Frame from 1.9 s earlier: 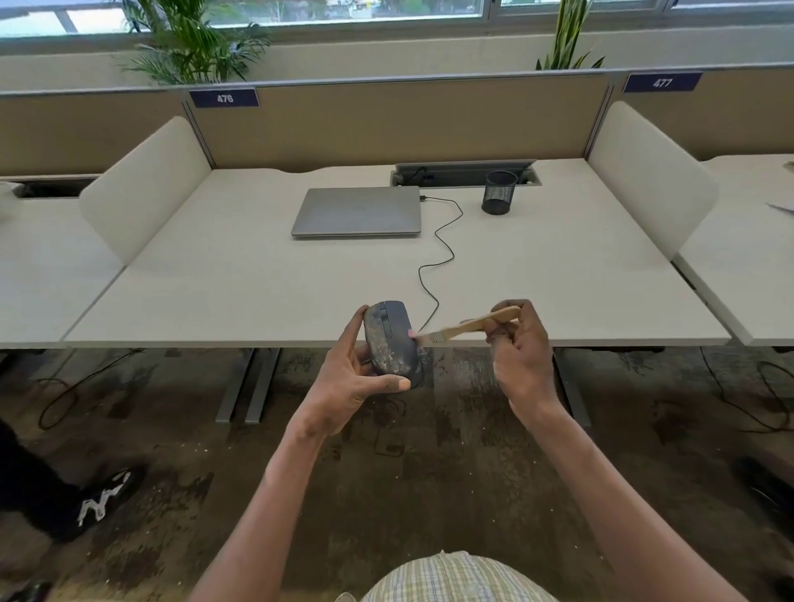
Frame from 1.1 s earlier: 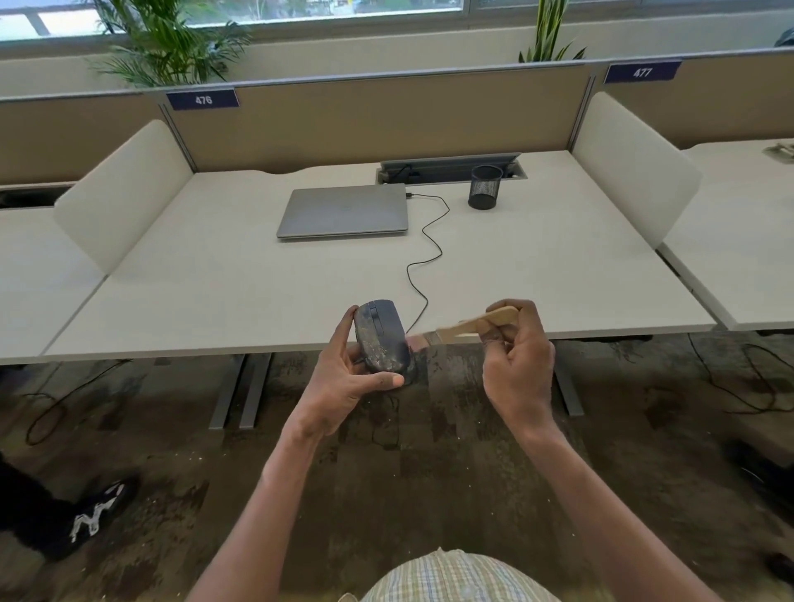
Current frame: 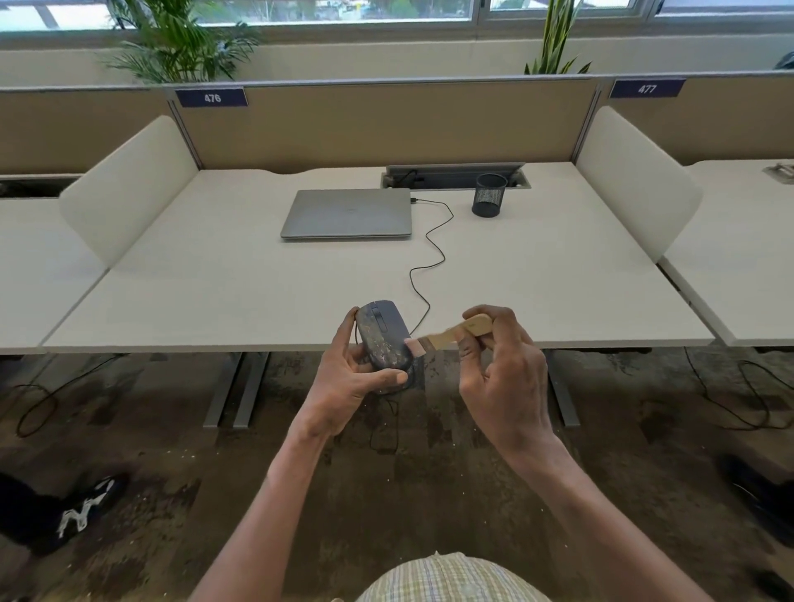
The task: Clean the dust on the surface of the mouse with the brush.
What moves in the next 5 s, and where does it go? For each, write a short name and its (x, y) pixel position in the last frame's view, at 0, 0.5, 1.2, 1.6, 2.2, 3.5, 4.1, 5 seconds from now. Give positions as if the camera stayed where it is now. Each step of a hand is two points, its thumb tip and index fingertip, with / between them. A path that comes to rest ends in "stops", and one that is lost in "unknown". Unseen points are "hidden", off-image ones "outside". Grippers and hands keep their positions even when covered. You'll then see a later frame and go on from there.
dark gray wired mouse: (385, 340) (385, 337) (379, 339) (380, 335) (387, 337) (382, 333) (400, 348) (407, 360)
small wooden-handled brush: (449, 336) (441, 326) (435, 361) (434, 363) (426, 328) (451, 351) (468, 307) (439, 285)
left hand: (411, 378)/(364, 306) (409, 378)/(364, 303) (403, 380)/(354, 307) (407, 375)/(356, 302) (408, 380)/(365, 302) (406, 376)/(362, 300) (420, 397)/(385, 308) (418, 414)/(393, 317)
right hand: (461, 331)/(472, 315) (450, 323)/(464, 307) (446, 359)/(455, 340) (443, 360)/(451, 344) (437, 328)/(444, 303) (474, 346)/(474, 334) (490, 307)/(497, 296) (457, 279)/(454, 264)

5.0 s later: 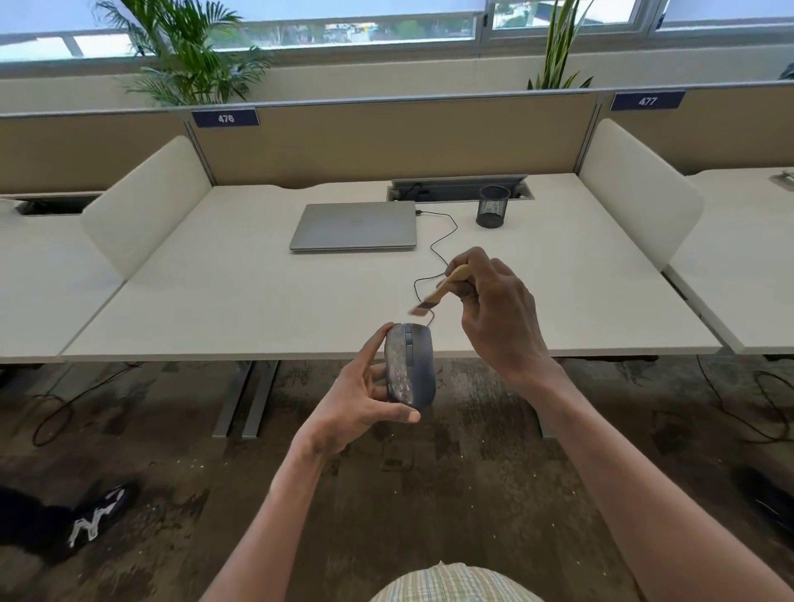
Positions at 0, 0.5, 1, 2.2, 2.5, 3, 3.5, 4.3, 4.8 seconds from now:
dark gray wired mouse: (409, 365) (401, 346) (390, 337) (393, 356) (405, 372) (423, 384) (446, 369) (457, 369) (402, 382)
small wooden-handled brush: (439, 292) (438, 329) (434, 334) (454, 369) (467, 337) (446, 326) (477, 317) (501, 327) (450, 345)
left hand: (420, 418)/(396, 324) (417, 392)/(380, 312) (412, 376)/(371, 304) (416, 403)/(374, 320) (425, 427)/(389, 334) (436, 439)/(404, 365) (455, 418)/(434, 352) (455, 411)/(439, 357) (406, 433)/(391, 367)
right hand: (457, 286)/(453, 272) (459, 326)/(449, 310) (454, 339)/(443, 322) (475, 374)/(470, 354) (478, 332)/(485, 321) (455, 320)/(456, 313) (484, 315)/(486, 308) (502, 329)/(504, 318) (451, 347)/(450, 339)

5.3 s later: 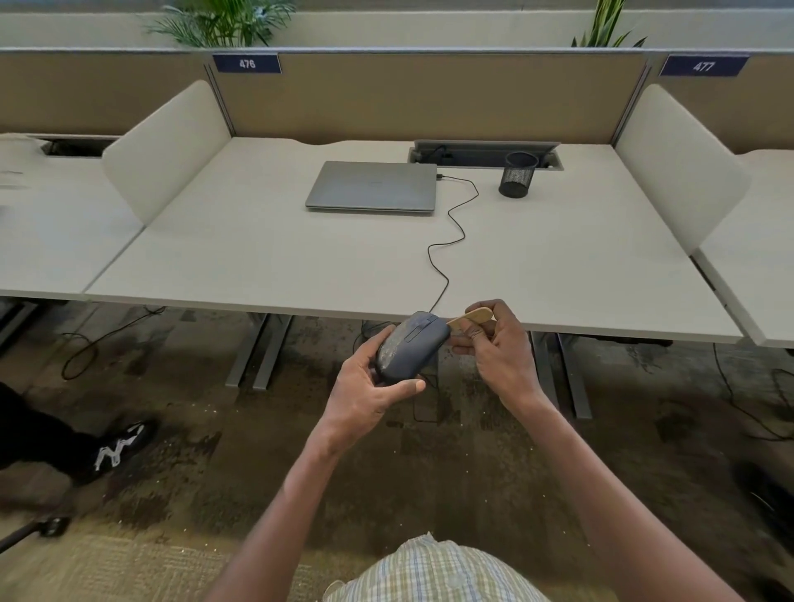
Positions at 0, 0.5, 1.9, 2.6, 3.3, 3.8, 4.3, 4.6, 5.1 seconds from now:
dark gray wired mouse: (412, 346) (431, 350) (412, 366) (407, 360) (403, 357) (397, 355) stops
small wooden-handled brush: (466, 321) (486, 323) (351, 326) (349, 310) (353, 305) (361, 303) (355, 296) (361, 303) (347, 311)
left hand: (425, 385)/(395, 328) (438, 383)/(404, 334) (409, 393)/(391, 373) (404, 392)/(387, 363) (402, 385)/(382, 338) (398, 382)/(379, 333) (395, 378)/(376, 333) stops
right hand: (465, 322)/(466, 314) (484, 326)/(486, 317) (339, 306)/(337, 288) (338, 290)/(340, 280) (358, 283)/(340, 280) (375, 285)/(352, 278) (369, 278)/(346, 264) (375, 279)/(347, 280) (357, 286)/(340, 286)

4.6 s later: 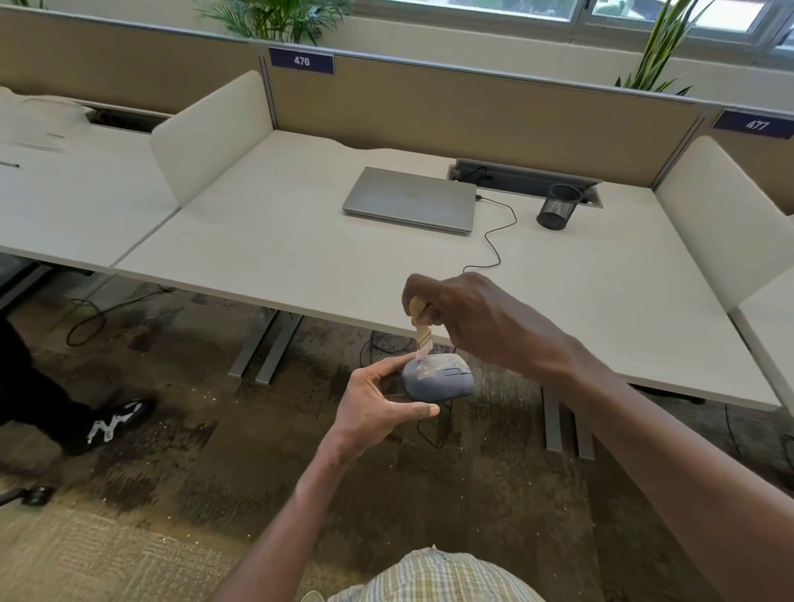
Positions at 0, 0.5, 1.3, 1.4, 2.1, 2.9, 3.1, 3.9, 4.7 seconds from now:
dark gray wired mouse: (438, 377) (438, 376) (434, 381) (432, 382) (427, 387) (425, 381) (423, 380) (424, 391) (423, 393)
small wooden-handled brush: (422, 328) (408, 335) (411, 328) (417, 317) (411, 320) (411, 331) (420, 337) (387, 337) (383, 340)
left hand: (437, 405)/(417, 353) (435, 405)/(417, 355) (431, 411)/(413, 370) (429, 414)/(410, 364) (417, 423)/(401, 372) (422, 413)/(402, 360) (421, 409)/(404, 356) (423, 419)/(411, 378) (423, 421)/(412, 381)
right hand: (438, 304)/(412, 303) (420, 310)/(406, 308) (416, 305)/(406, 280) (423, 294)/(416, 271) (421, 301)/(417, 279) (420, 315)/(410, 290) (430, 319)/(416, 296) (396, 320)/(379, 299) (389, 321)/(374, 295)

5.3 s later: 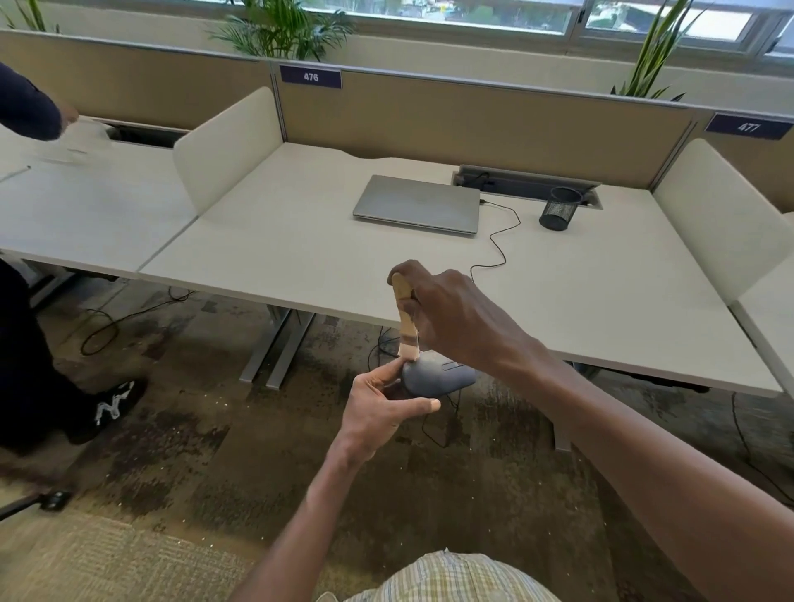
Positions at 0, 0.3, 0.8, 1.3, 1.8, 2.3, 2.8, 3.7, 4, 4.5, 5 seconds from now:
small wooden-handled brush: (406, 318) (408, 318) (434, 330) (412, 334) (417, 304) (423, 316) (432, 314) (431, 306) (438, 306) (434, 308) (435, 319)
left hand: (438, 405)/(424, 363) (438, 401)/(423, 359) (432, 398)/(413, 349) (438, 401)/(423, 375) (433, 399)/(414, 350) (429, 408)/(413, 354) (428, 407)/(412, 353) (426, 407)/(413, 354) (426, 408)/(411, 354) (422, 402)/(407, 350) (421, 399)/(407, 350)
right hand: (408, 303)/(396, 277) (414, 303)/(400, 274) (446, 319)/(437, 295) (418, 312)/(407, 288) (436, 289)/(416, 271) (449, 300)/(422, 290) (458, 302)/(431, 290) (445, 291)/(435, 276) (451, 291)/(441, 276) (448, 293)/(442, 275) (448, 301)/(438, 284)

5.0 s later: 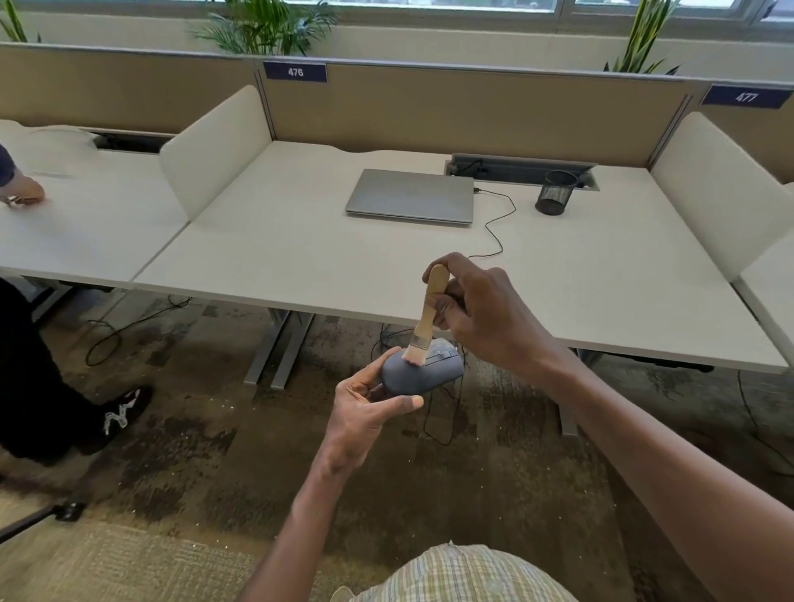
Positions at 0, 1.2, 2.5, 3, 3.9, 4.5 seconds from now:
dark gray wired mouse: (422, 369) (423, 373) (420, 383) stops
small wooden-handled brush: (428, 315) (443, 309) (439, 310) (443, 315) (456, 321) (446, 314)
left hand: (419, 397)/(403, 348) (420, 405)/(403, 353) (416, 418)/(402, 362) stops
right hand: (440, 297)/(429, 280) (459, 291)/(444, 276) (449, 289)/(445, 271) (455, 295)/(447, 277) (469, 301)/(461, 287) (458, 294)/(450, 276)

